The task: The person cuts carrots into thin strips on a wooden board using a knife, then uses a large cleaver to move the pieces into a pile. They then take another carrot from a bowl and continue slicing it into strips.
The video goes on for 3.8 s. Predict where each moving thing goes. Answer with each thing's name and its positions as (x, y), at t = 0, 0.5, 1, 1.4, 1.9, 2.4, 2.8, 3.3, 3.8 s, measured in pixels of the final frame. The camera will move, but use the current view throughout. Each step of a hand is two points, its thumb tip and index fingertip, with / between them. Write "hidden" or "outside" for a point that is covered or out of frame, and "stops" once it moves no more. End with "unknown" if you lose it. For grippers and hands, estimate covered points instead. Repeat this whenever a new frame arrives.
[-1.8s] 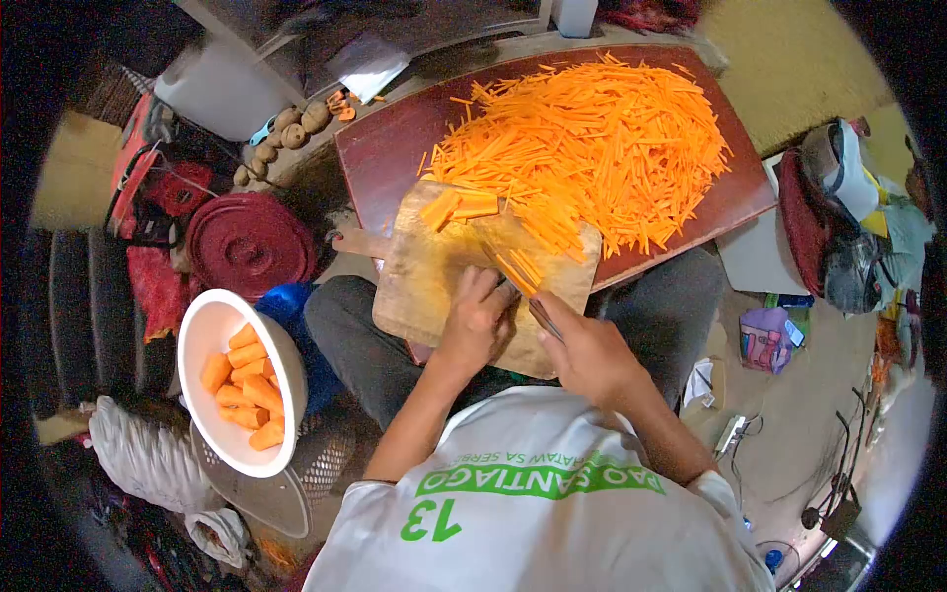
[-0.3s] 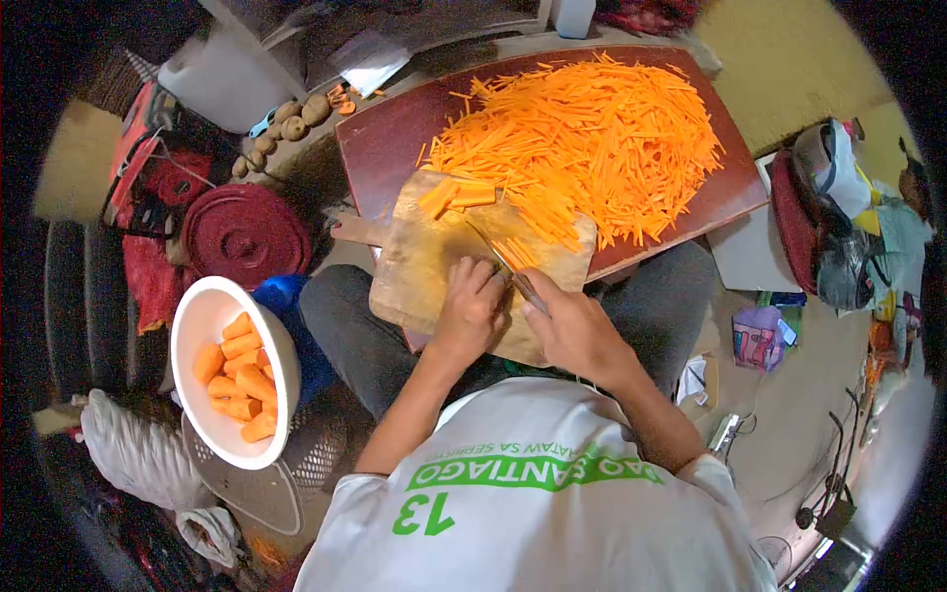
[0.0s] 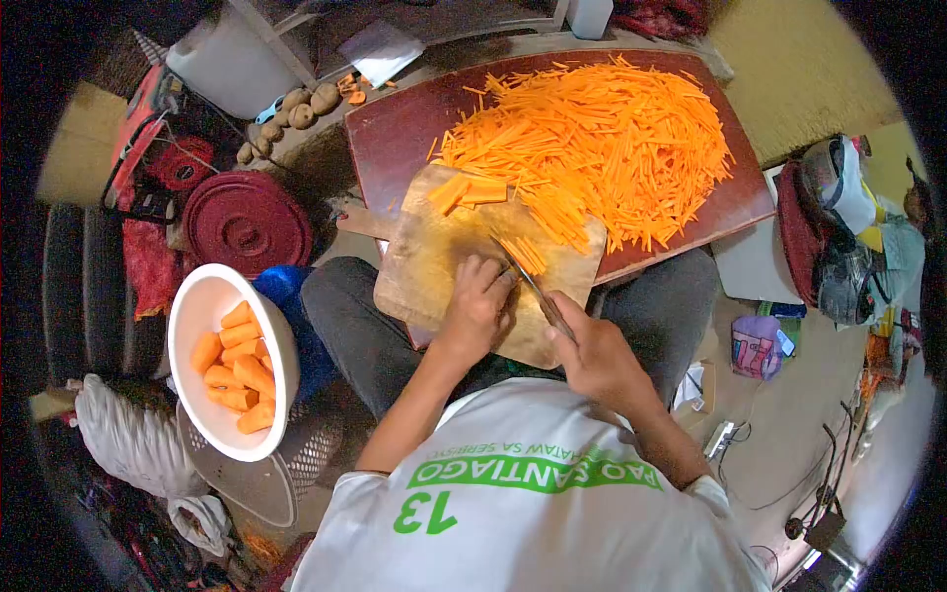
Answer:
cleaver with patterned blade and wooden handle: (531, 284) (526, 281) (532, 277) (547, 297) (575, 240) (557, 279) (573, 228) (564, 243) (549, 293)
stack of carrot slices: (485, 189) (485, 189) (485, 189) (485, 189) (485, 189) (497, 186) (488, 226) (506, 278) (522, 282)
left hand: (503, 306)/(513, 278) (505, 305)/(513, 275) (504, 309)/(514, 277) (500, 288)/(500, 275) (475, 248)/(481, 211) (482, 205)/(501, 171) (499, 239)/(487, 204) (521, 290)/(510, 259) (516, 312)/(527, 276)
right hand: (549, 332)/(550, 297) (546, 323)/(544, 291) (553, 325)/(552, 290) (572, 346)/(569, 317) (602, 290)/(601, 256) (586, 329)/(581, 291) (597, 269)/(593, 233) (594, 294)/(590, 260) (570, 345)/(569, 305)

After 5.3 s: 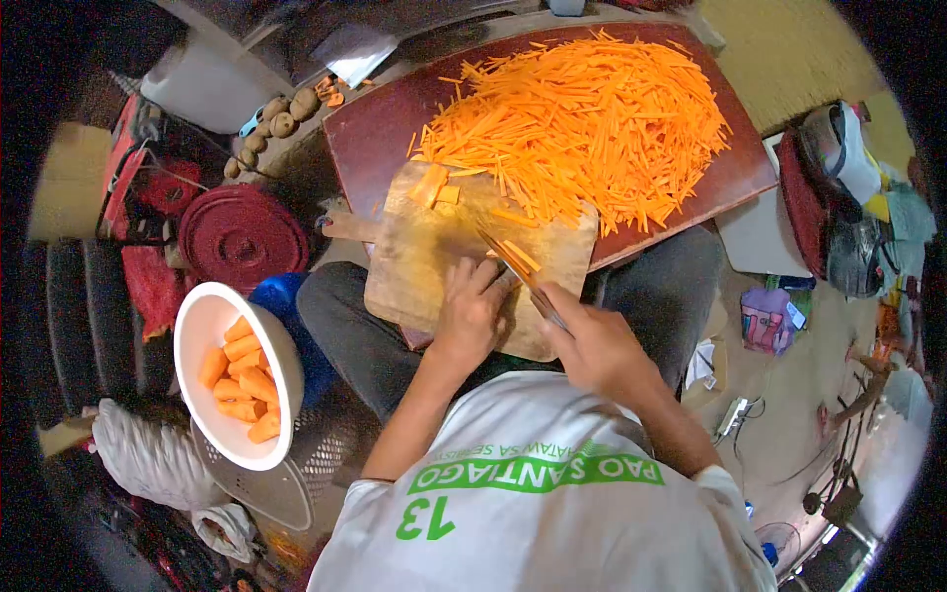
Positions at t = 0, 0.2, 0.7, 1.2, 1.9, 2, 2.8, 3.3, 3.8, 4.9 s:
cleaver with patterned blade and wooden handle: (518, 272) (512, 273) (501, 266) (497, 255) (519, 286) (519, 283) (513, 286) (508, 284) (508, 287) (528, 291)
left hand: (500, 310)/(514, 276) (501, 307)/(513, 276) (501, 309)/(512, 274) (498, 308)/(511, 276) (497, 307)/(507, 277) (498, 306)/(505, 277) (499, 308)/(500, 283) (500, 315)/(500, 287) (497, 317)/(498, 288) (490, 289)/(489, 275)
right hand: (546, 328)/(544, 287) (534, 323)/(538, 289) (524, 312)/(521, 275) (523, 304)/(519, 269) (543, 340)/(540, 301) (542, 339)/(539, 301) (539, 336)/(534, 306) (540, 342)/(532, 312) (535, 341)/(527, 300) (558, 344)/(552, 308)

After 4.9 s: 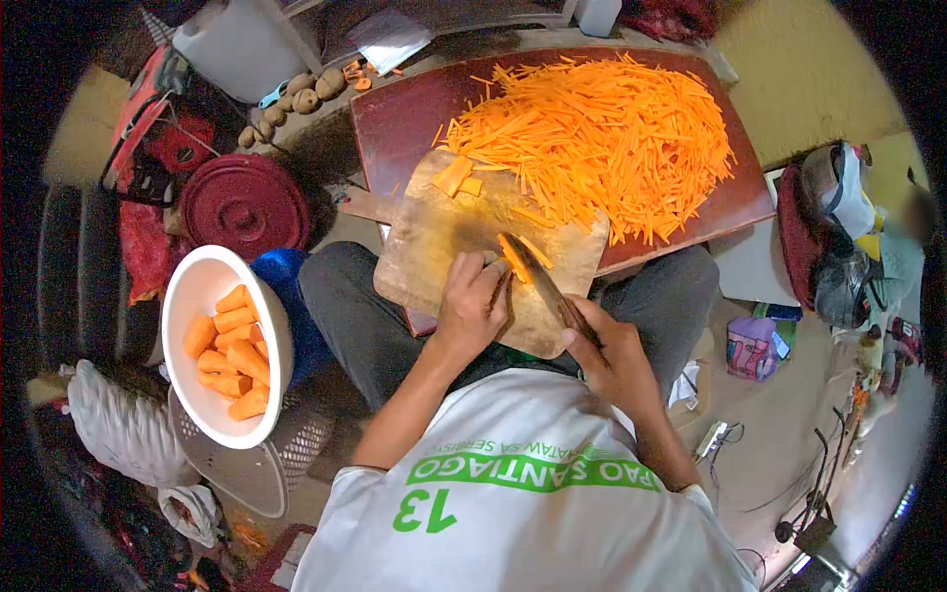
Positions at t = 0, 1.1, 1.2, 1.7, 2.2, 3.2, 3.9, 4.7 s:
cleaver with patterned blade and wooden handle: (543, 284) (545, 286) (538, 296) (545, 262) (576, 182) (558, 259) (558, 266) (552, 273)
stack of carrot slices: (453, 175) (453, 175) (453, 175) (453, 175) (453, 175) (477, 223) (525, 252) (525, 259)
left hand: (504, 280)/(505, 266) (494, 283)/(498, 264) (485, 280)/(493, 258) (492, 265)/(488, 245) (500, 273)/(500, 256) (481, 240)/(466, 206) (532, 276)/(520, 249) (520, 281)/(526, 254)
right hand: (568, 337)/(564, 303) (568, 345)/(568, 309) (563, 348)/(560, 315) (587, 295)/(580, 268) (609, 213)/(606, 185) (588, 306)/(585, 277) (582, 307)/(575, 275) (577, 332)/(574, 290)

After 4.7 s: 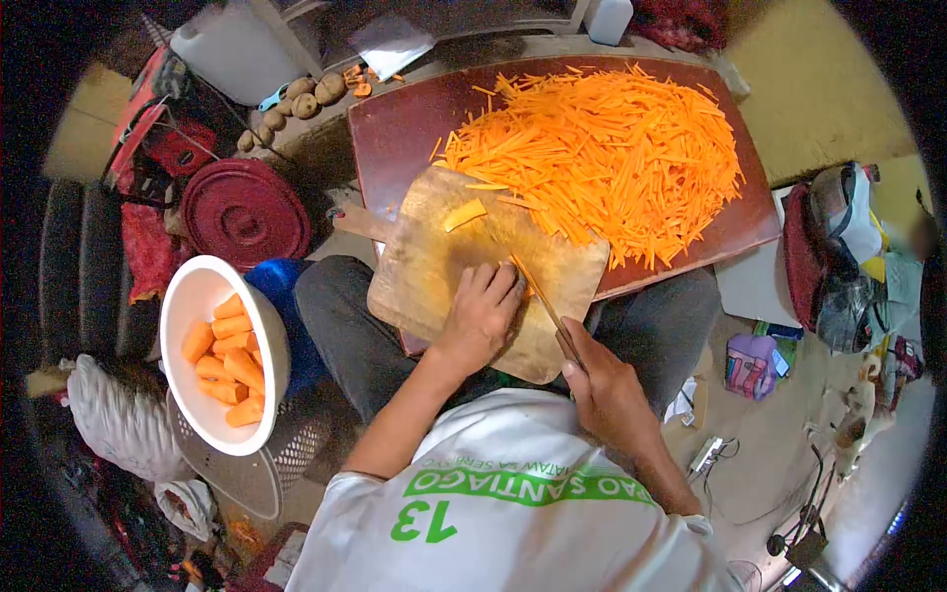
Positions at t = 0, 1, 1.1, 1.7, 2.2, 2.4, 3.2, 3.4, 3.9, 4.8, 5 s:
cleaver with patterned blade and wooden handle: (546, 303) (522, 280) (531, 286) (526, 291) (515, 276) (523, 281) (520, 284) (516, 295) (518, 303) (539, 293) (530, 302)
left hand: (514, 307)/(521, 280) (513, 310)/(518, 282) (510, 311)/(515, 280) (506, 313)/(513, 281) (507, 314)/(511, 283) (502, 319)/(509, 285) (501, 312)/(507, 290) (498, 309)/(504, 288) (497, 314)/(501, 290) (497, 302)/(500, 286) (496, 298)/(498, 287)
right hand: (568, 365)/(568, 322) (546, 332)/(543, 292) (559, 344)/(553, 304) (550, 345)/(549, 305) (539, 332)/(535, 294) (552, 339)/(551, 300) (548, 340)/(545, 300) (539, 346)/(539, 310) (544, 352)/(540, 323) (567, 342)/(564, 314) (561, 357)/(557, 325)

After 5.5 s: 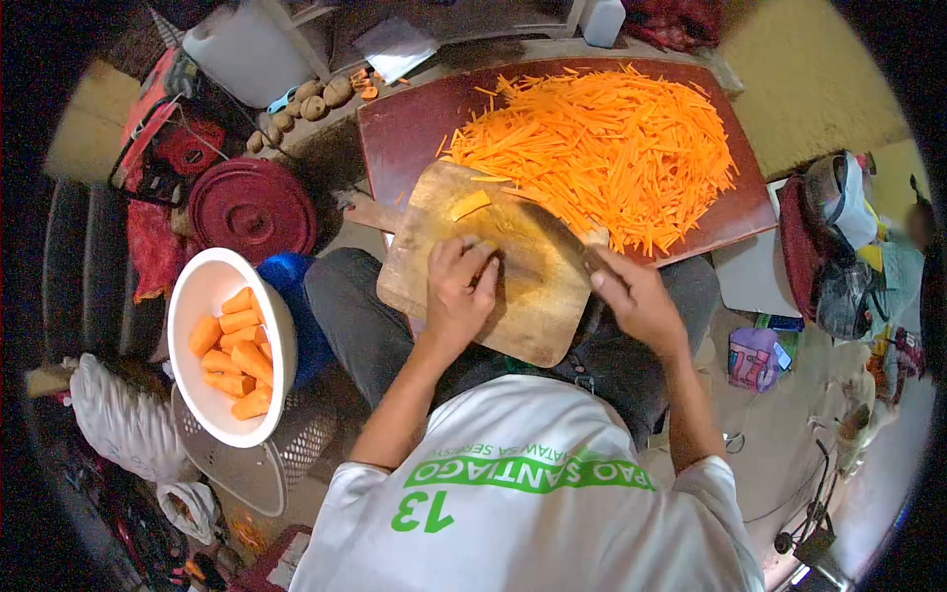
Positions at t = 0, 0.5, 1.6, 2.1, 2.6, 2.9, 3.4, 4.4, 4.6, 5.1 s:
cleaver with patterned blade and wooden handle: (567, 240) (554, 235) (534, 269) (522, 272) (512, 260) (522, 278) (512, 258) (511, 267) (515, 254) (530, 277)
flat carrot slice: (471, 204) (475, 210) (514, 267) (506, 263) stops
left hand: (492, 264)/(490, 252) (475, 227)/(476, 199) (512, 291)/(517, 267) (510, 295)/(517, 269) (504, 290)/(514, 264) (504, 290)/(513, 267) (506, 287)/(512, 265) (503, 287)/(505, 267) (501, 283)/(505, 266) (507, 268)/(501, 261)
right hand: (598, 276)/(591, 250) (587, 281)/(584, 244) (562, 316)/(557, 284) (551, 315)/(547, 282) (539, 303)/(532, 265) (545, 319)/(540, 284) (538, 299)/(531, 267) (541, 309)/(532, 282) (543, 291)/(532, 265) (560, 320)/(553, 290)

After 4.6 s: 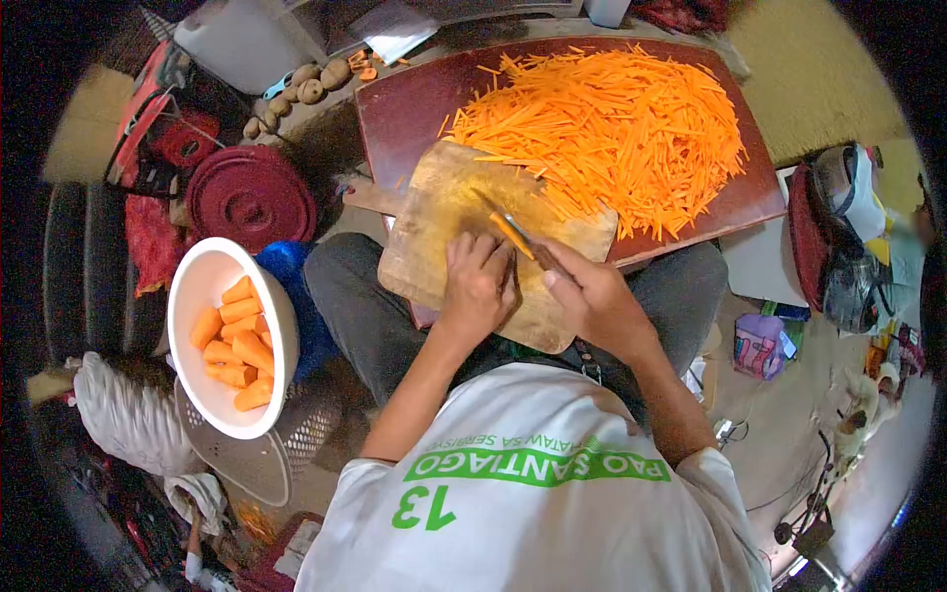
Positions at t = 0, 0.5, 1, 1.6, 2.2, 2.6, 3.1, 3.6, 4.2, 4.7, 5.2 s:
cleaver with patterned blade and wooden handle: (521, 237) (537, 261) (533, 281) (565, 185) (561, 250) (586, 219) (591, 195) (560, 223) (541, 246) stops
flat carrot slice: (511, 240) (508, 246) (462, 239) (474, 241) hidden hidden hidden hidden hidden hidden hidden
left hand: (507, 267)/(511, 249) (513, 251)/(506, 244) (476, 251)/(472, 243) (482, 269)/(474, 245) (530, 226)/(542, 182) (561, 182)/(575, 128) (588, 161)/(589, 98) (518, 162)/(505, 112) (456, 197)/(435, 167) (454, 199)/(432, 171) (307, 220)/(288, 211)
right hand: (551, 276)/(539, 249) (569, 306)/(561, 275) (566, 325)/(554, 293) (598, 219)/(594, 210) (585, 293)/(584, 258) (602, 259)/(602, 223) (612, 238)/(608, 199) (595, 276)/(587, 243) (695, 233)/(719, 200) (682, 259)/(717, 228) (713, 236)/(728, 220)

